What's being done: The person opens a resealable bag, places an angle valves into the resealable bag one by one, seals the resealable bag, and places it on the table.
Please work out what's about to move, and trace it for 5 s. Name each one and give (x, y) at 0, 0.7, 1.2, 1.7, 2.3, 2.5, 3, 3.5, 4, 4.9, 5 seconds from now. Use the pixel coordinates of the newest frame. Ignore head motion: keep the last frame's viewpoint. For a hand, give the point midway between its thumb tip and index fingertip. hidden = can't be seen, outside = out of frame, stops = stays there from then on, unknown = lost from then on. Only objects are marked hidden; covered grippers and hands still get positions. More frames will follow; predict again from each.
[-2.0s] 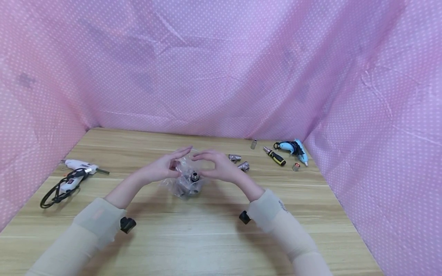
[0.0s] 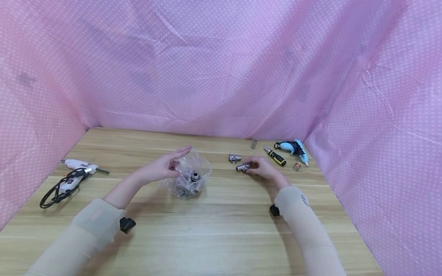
metal angle valve: (243, 167) (242, 162) (232, 154) (208, 160) hidden hidden hidden hidden hidden hidden hidden
right hand: (243, 168) (243, 162) (233, 155) (206, 160) (199, 162) (208, 158) (229, 155) (234, 157) (231, 160) (233, 156) (234, 155)

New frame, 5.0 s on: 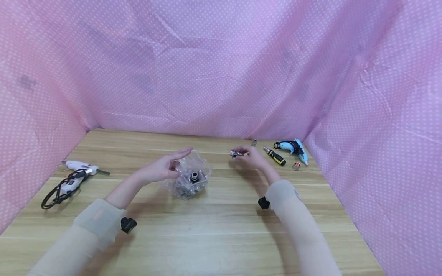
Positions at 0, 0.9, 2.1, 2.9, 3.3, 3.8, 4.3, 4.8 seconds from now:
clear resealable bag: (188, 176) (187, 176) (186, 176) (184, 177) (188, 175) (193, 163) (206, 160) (210, 160)
metal angle valve: (236, 154) (216, 156) hidden hidden hidden hidden hidden hidden
left hand: (184, 163) (183, 163) (183, 164) (192, 155) (191, 147) (176, 128) (181, 131) (188, 133)
right hand: (233, 155) (213, 158) (195, 182) (196, 184) (206, 178) (219, 159) (233, 147) (234, 147)

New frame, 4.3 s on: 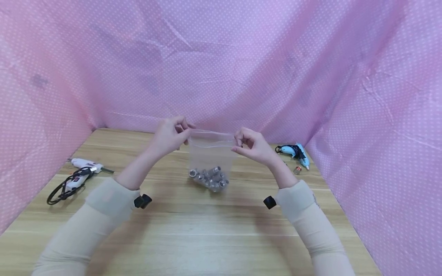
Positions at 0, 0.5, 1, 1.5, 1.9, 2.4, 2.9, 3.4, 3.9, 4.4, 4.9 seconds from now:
clear resealable bag: (210, 159) (213, 160) (214, 161) (216, 162) (216, 163) stops
left hand: (186, 131) (192, 133) (193, 138) (192, 141) (193, 143) (197, 144) (195, 144) (198, 146) stops
right hand: (236, 148) (237, 148) (242, 143) (247, 144) (242, 142) (200, 142) (198, 144) (201, 146) (207, 148) (206, 150) (213, 149)

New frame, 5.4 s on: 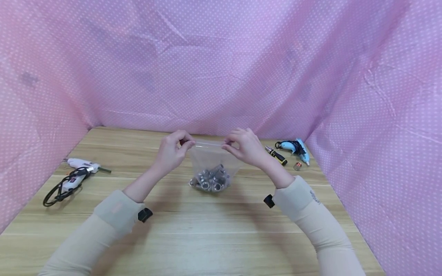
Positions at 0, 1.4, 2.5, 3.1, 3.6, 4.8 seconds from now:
left hand: (192, 143) (188, 143) (191, 144) (192, 178) (198, 183) (191, 182)
right hand: (221, 146) (244, 149) (248, 145) (245, 141) (245, 138) (235, 139)

